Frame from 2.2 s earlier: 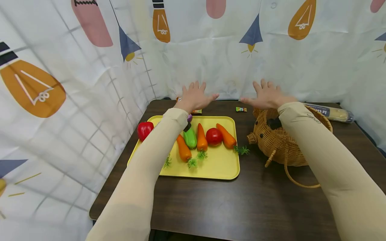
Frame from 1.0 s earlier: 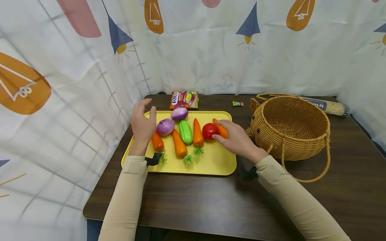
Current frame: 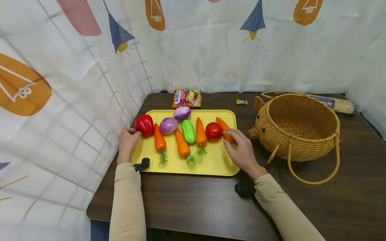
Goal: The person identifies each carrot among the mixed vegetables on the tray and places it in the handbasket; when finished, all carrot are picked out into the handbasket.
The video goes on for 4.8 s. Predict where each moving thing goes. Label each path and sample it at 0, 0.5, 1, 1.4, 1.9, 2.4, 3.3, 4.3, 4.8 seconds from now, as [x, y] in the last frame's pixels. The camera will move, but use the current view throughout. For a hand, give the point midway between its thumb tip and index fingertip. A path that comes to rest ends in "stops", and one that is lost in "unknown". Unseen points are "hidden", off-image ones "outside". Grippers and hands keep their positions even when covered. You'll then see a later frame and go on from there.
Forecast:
orange toy carrot with green leaves: [226, 131] [226, 131] [227, 131] [226, 131] [226, 128] [226, 123] [244, 98] [286, 94] [313, 96]
right hand: [218, 138] [220, 138] [223, 137] [223, 136] [225, 132] [225, 128] [247, 104] [292, 96] [323, 97]

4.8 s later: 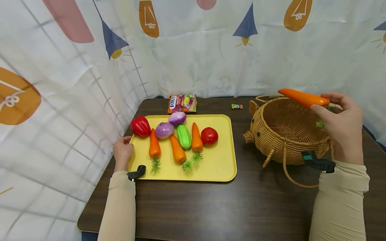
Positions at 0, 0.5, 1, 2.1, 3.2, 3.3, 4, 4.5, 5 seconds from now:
orange toy carrot with green leaves: [305, 99] [307, 107] [291, 111] [281, 113] [270, 127] stops
right hand: [314, 100] [317, 105] [299, 108] [285, 112] [270, 110] [263, 111] [216, 130] [198, 138] [188, 143]

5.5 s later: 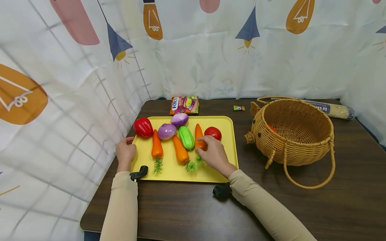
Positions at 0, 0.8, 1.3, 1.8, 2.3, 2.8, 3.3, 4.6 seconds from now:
orange toy carrot with green leaves: [200, 137] [199, 138] [200, 138] [207, 123] [219, 112] [238, 105] [269, 99] [303, 110]
right hand: [190, 145] [192, 145] [196, 142] [204, 128] [218, 118] [242, 110] [272, 102] [310, 108]

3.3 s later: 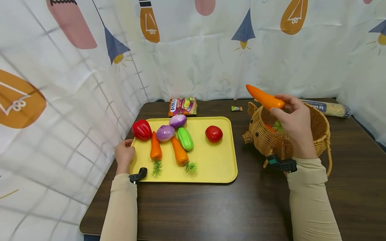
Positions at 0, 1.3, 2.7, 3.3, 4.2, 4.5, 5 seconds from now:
orange toy carrot with green leaves: [265, 98] [299, 109] [281, 131] stops
right hand: [269, 102] [306, 107] [267, 105] [231, 113] [186, 133] [179, 143] [175, 150]

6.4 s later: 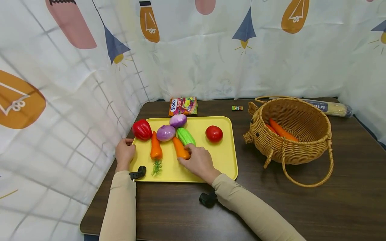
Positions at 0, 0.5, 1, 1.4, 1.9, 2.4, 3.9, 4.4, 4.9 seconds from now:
orange toy carrot with green leaves: [180, 149] [181, 146] [184, 136] [192, 122] [209, 109] [230, 102] [268, 99] [284, 102] [297, 106]
right hand: [175, 154] [176, 150] [182, 140] [191, 128] [210, 115] [232, 105] [272, 101] [289, 102] [302, 103]

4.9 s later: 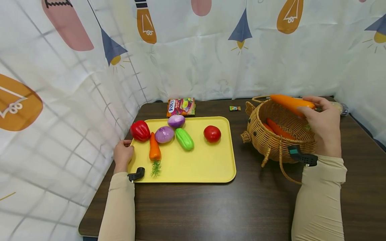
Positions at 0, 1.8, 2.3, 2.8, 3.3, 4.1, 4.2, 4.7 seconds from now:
orange toy carrot with green leaves: [293, 104] [283, 129] stops
right hand: [298, 102] [278, 101] [242, 106] [209, 122] [182, 142] [155, 150] [153, 152] [149, 154]

